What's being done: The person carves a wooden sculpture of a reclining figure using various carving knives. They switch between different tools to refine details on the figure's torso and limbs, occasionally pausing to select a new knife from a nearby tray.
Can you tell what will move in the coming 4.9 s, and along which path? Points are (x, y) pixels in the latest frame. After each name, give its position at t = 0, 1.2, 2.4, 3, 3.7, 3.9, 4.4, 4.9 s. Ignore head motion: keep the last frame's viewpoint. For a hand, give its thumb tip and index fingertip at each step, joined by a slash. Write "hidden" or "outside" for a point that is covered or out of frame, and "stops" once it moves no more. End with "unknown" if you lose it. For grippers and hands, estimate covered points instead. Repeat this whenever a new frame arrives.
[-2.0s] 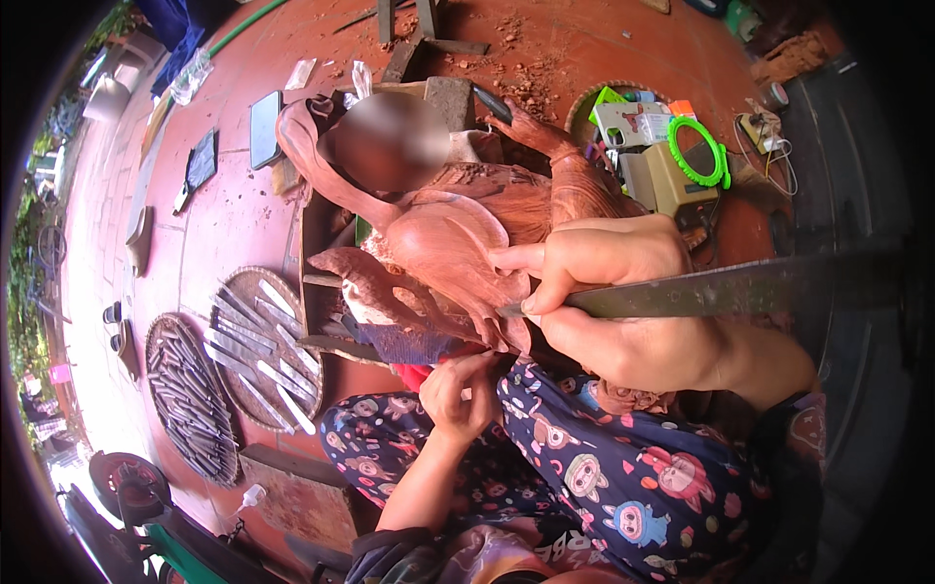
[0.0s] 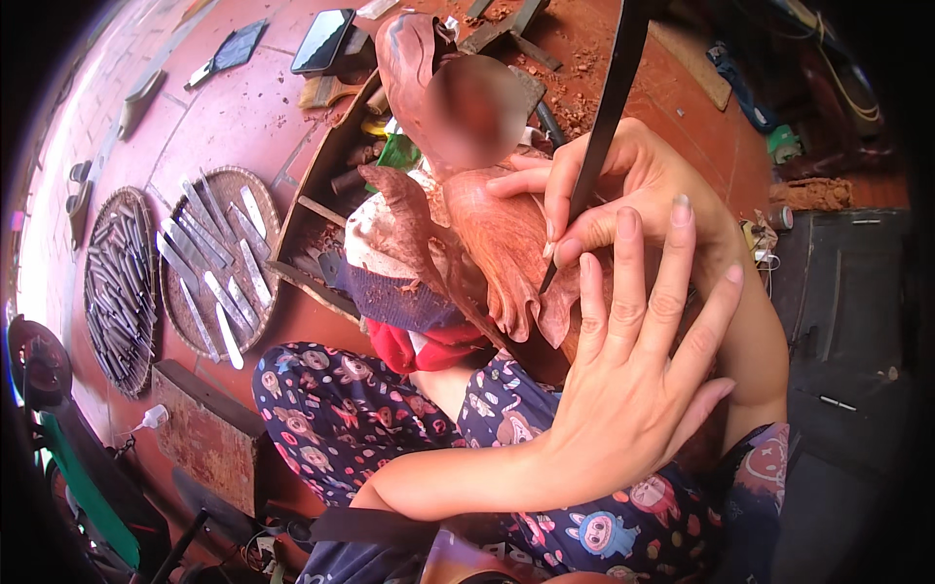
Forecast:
long dark flat steel carving knife: (606, 124) (571, 129) (527, 154) (507, 153) (526, 152) (540, 138) (524, 138) (598, 102)
left hand: (710, 384)/(730, 267) (500, 238)/(473, 207) (530, 234)/(506, 207) (528, 237)/(497, 211) (529, 234)/(506, 207) (526, 229)/(508, 202) (526, 229)/(505, 196) (552, 218)/(515, 206)
right hand: (566, 260)/(554, 235) (535, 204)/(523, 191) (515, 17)/(498, 65) (500, 9)/(485, 55) (515, 9)/(494, 58) (542, 7)/(519, 47) (541, 2)/(513, 44) (610, 24)/(562, 116)

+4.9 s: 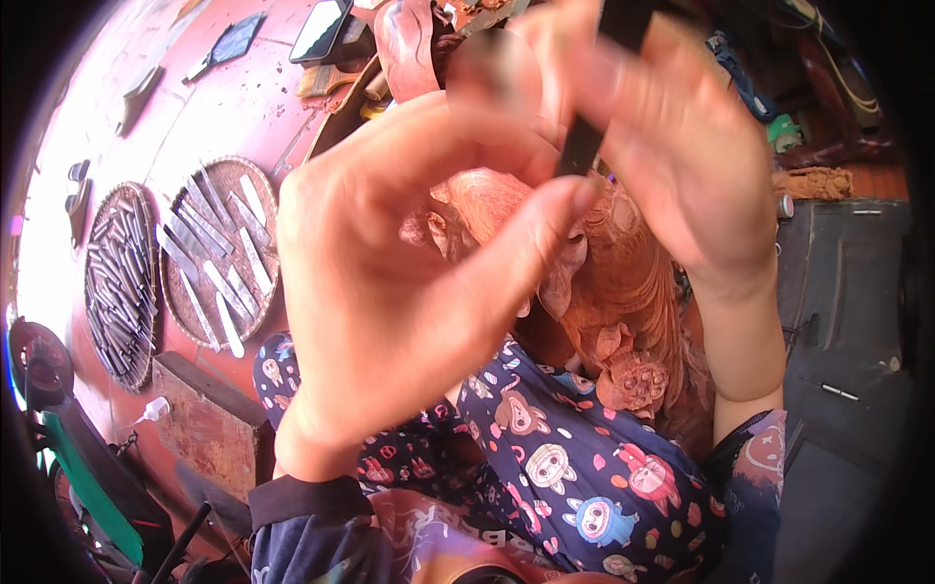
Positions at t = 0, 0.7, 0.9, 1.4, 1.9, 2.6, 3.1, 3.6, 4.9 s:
long dark flat steel carving knife: (606, 80) (584, 96) (572, 100) (568, 98) (560, 90) (579, 86) (590, 81) (493, 96) (483, 134)
left hand: (561, 196)/(524, 183) (726, 339)/(740, 213) (720, 332)/(729, 200) (723, 322)/(711, 162) (718, 313)/(697, 154) (727, 324)/(704, 164) (705, 325)/(694, 173) (523, 251)/(496, 231) (532, 210)/(486, 159)
right hand: (616, 4)/(572, 92) (559, 209)/(556, 192) (546, 215)/(540, 198) (545, 206)/(545, 190) (534, 203)/(532, 184) (551, 200)/(546, 180) (556, 165)/(552, 143) (416, 19)/(385, 73) (393, 39)/(378, 63)

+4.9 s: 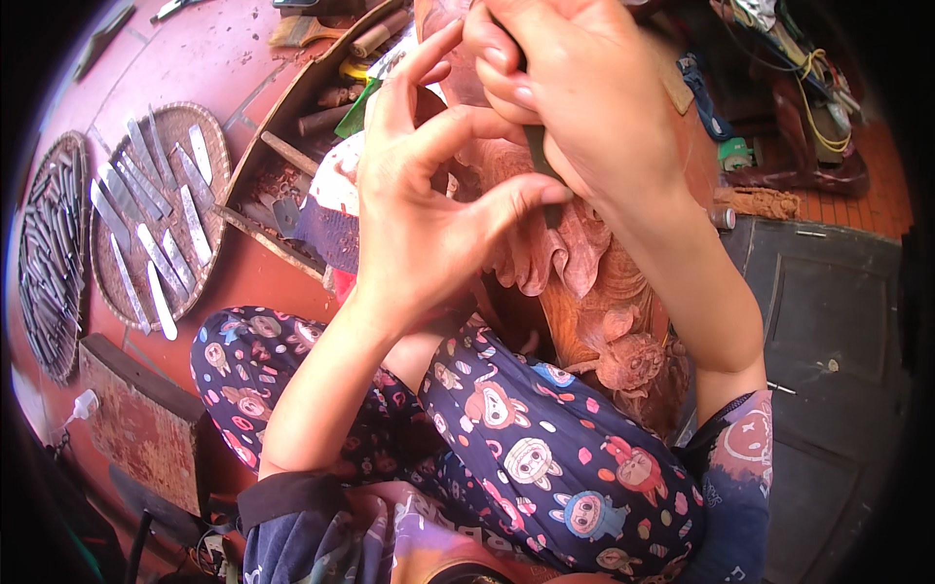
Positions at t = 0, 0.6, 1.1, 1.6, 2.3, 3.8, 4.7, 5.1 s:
long dark flat steel carving knife: (526, 102) (530, 122) (546, 126) (484, 114) (479, 145) (483, 155) (710, 95) (749, 114)
left hand: (544, 189)/(510, 129) (538, 194)/(510, 129) (540, 202)/(510, 133) (519, 189)/(433, 67) (532, 197)/(416, 54) (519, 177)/(400, 44) (316, 103)/(315, 39) (263, 113)/(285, 95)
right hand: outside outside outside outside/(381, 43) (388, 24)/(380, 60) (401, 38)/(388, 46) unknown

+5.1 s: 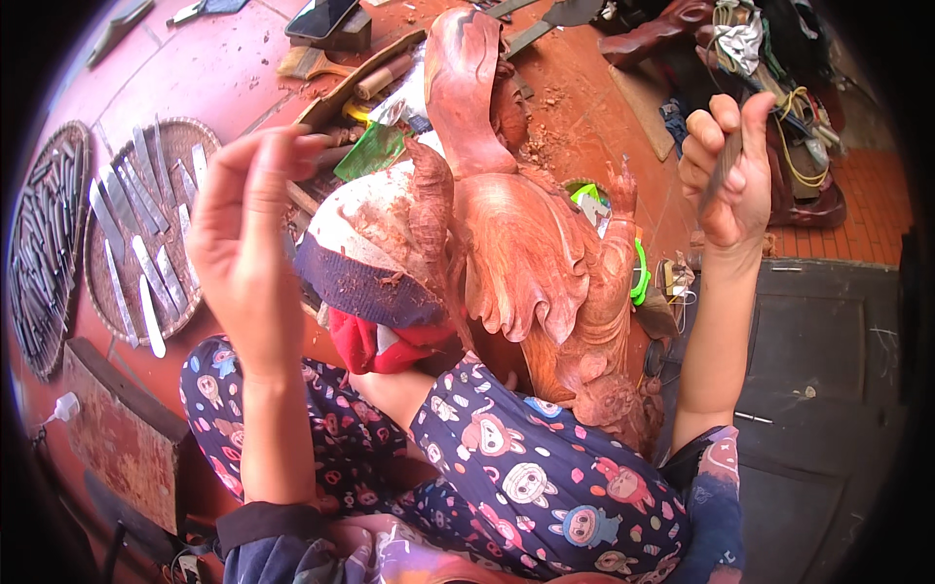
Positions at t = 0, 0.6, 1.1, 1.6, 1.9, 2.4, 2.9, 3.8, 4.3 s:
long dark flat steel carving knife: (725, 164) (650, 144) (599, 124) (591, 124) (660, 139) (426, 374) (80, 325) (92, 330) (92, 330)
left hand: (279, 152)/(299, 135) (719, 401)/(745, 328) (690, 338)/(709, 229) (692, 332)/(715, 223) (685, 482)/(717, 402) (538, 482)/(522, 398) (110, 311)/(102, 318) (288, 480)/(236, 462) outside
right hand: (764, 101)/(719, 111) (598, 222)/(593, 180) (544, 224)/(545, 190) (543, 220)/(550, 199) (636, 173)/(632, 144) (577, 466)/(574, 440) (502, 552)/(464, 522) (452, 541)/(454, 514) (422, 455)/(421, 426)

